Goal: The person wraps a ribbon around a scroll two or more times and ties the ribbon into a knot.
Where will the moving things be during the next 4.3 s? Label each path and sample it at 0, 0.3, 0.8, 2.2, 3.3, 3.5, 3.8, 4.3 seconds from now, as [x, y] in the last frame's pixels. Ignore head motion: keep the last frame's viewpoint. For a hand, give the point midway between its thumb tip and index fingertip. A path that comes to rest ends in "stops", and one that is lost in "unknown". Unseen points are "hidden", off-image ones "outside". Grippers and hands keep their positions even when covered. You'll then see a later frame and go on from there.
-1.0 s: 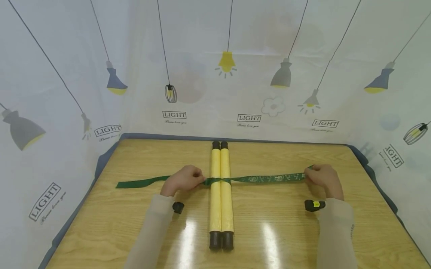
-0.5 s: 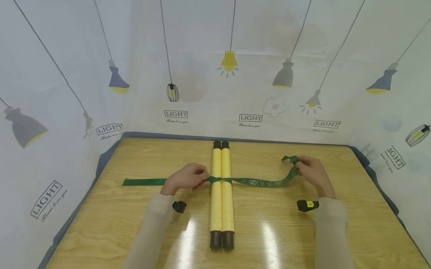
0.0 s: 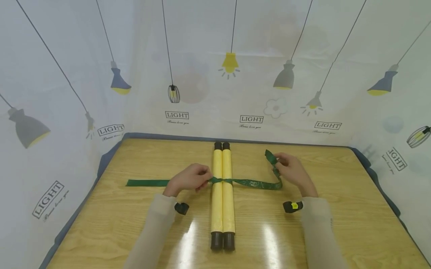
green ribbon: [223, 180] [223, 180] [223, 180] [222, 180] [211, 177] stops
left hand: [212, 176] [213, 176] [213, 175] [215, 173] [212, 169] [210, 166] [210, 163] [205, 165]
right hand: [273, 158] [260, 159] [239, 158] [218, 167] [214, 177] [215, 176] stops

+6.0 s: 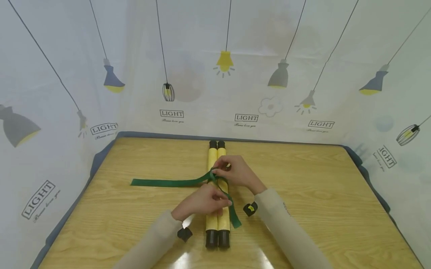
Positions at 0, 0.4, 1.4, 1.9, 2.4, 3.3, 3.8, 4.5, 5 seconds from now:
left hand: [228, 202] [217, 183] [218, 170] [215, 170] [213, 169] [210, 168] [209, 166] stops
right hand: [214, 169] [214, 169] [213, 168] [213, 166] [218, 186] [224, 190] [240, 184] [258, 190] [250, 183]

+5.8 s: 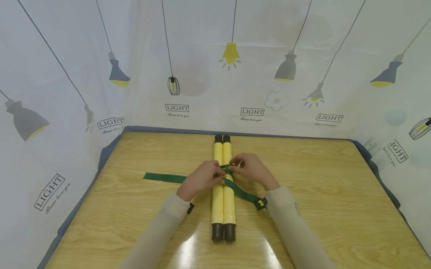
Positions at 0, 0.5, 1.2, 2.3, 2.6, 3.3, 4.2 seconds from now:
left hand: [226, 177] [224, 179] [225, 167] [216, 164] [214, 167] [209, 164] [205, 169]
right hand: [229, 165] [228, 167] [226, 164] [228, 163] [230, 163] [247, 163] [263, 171]

